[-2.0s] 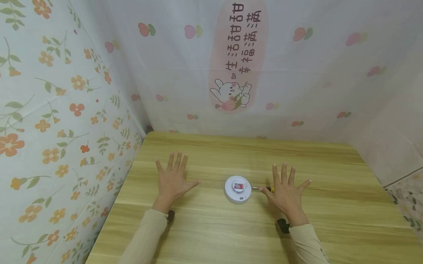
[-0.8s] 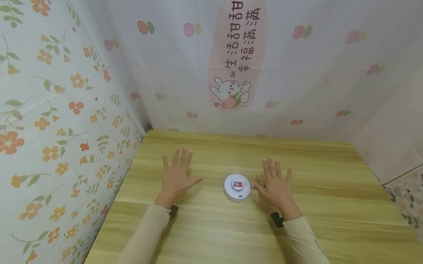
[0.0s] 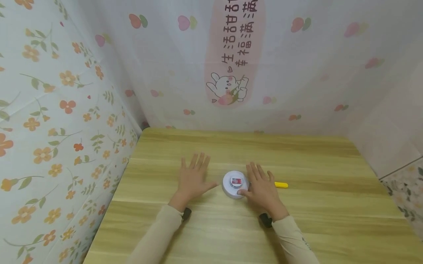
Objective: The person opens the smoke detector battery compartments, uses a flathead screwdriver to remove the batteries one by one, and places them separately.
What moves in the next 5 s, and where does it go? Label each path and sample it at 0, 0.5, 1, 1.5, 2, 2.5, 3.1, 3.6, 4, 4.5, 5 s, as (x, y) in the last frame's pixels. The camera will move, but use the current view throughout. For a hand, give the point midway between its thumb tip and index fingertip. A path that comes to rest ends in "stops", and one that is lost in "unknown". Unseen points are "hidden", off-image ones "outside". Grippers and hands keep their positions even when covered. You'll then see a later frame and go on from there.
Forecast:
left hand: (216, 170) (222, 176) (226, 180) (230, 183) (232, 185) (231, 184) (228, 184) (226, 183) stops

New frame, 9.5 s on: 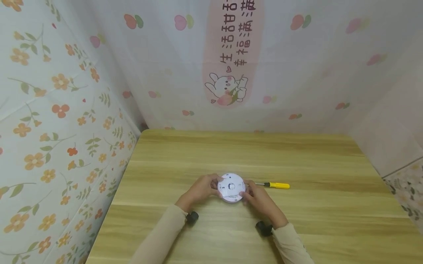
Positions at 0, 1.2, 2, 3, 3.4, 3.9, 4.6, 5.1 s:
white smoke detector back cover plate: (231, 186) (230, 186) (228, 186) (228, 186) (228, 185) (232, 182) (246, 179) (256, 186)
right hand: (243, 188) (239, 188) (233, 188) (232, 188) (231, 188) (237, 184) (251, 180) (262, 186)

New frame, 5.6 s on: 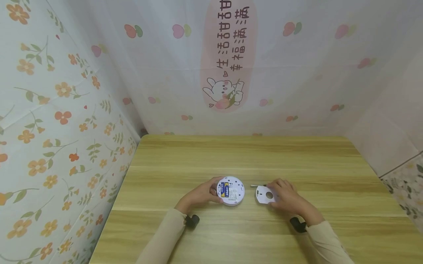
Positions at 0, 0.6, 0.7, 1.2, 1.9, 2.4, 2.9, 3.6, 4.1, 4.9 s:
white smoke detector back cover plate: (266, 194) (271, 198) (272, 198) (272, 202) (268, 205) stops
yellow-handled flathead screwdriver: (263, 186) (263, 186) (263, 186) (263, 186) (273, 187) (273, 187) (271, 185) (271, 183) (268, 187) (264, 190)
right hand: (271, 196) (274, 200) (274, 201) (275, 203) (272, 189) (270, 187) (270, 188) (270, 187) (269, 186) (268, 190)

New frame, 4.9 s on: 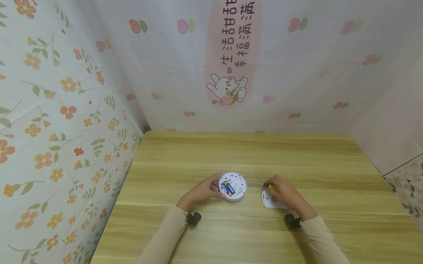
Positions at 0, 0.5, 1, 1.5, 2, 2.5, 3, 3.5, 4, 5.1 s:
yellow-handled flathead screwdriver: (270, 186) (266, 188) (261, 192) (259, 195) (258, 193) (258, 191) (256, 191) (254, 190) (257, 192) (259, 192)
right hand: (270, 188) (265, 190) (260, 194) (260, 196) (260, 196) (260, 194) (258, 194) (257, 194) (258, 195) (261, 195)

